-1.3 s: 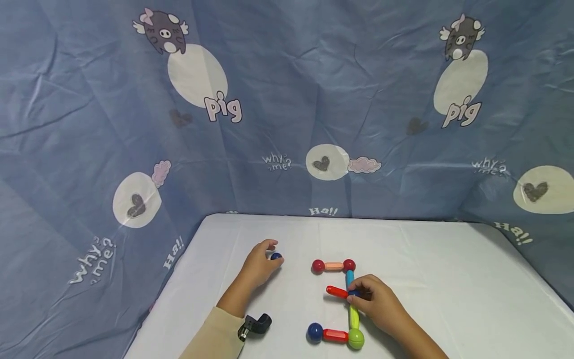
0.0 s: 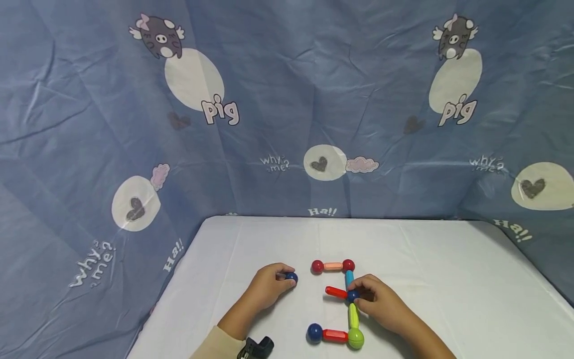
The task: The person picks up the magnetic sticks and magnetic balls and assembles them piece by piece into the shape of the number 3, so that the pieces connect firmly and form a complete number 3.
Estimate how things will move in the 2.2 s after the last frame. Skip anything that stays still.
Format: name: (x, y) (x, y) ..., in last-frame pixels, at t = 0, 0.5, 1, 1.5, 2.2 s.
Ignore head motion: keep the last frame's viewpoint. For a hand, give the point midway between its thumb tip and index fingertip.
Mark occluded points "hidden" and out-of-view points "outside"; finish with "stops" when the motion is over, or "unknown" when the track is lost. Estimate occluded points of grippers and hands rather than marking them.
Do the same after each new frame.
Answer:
dark blue magnetic ball: (291, 278) (308, 291) (315, 296) (319, 298) (315, 294)
left hand: (290, 277) (305, 290) (313, 296) (317, 298) (313, 294)

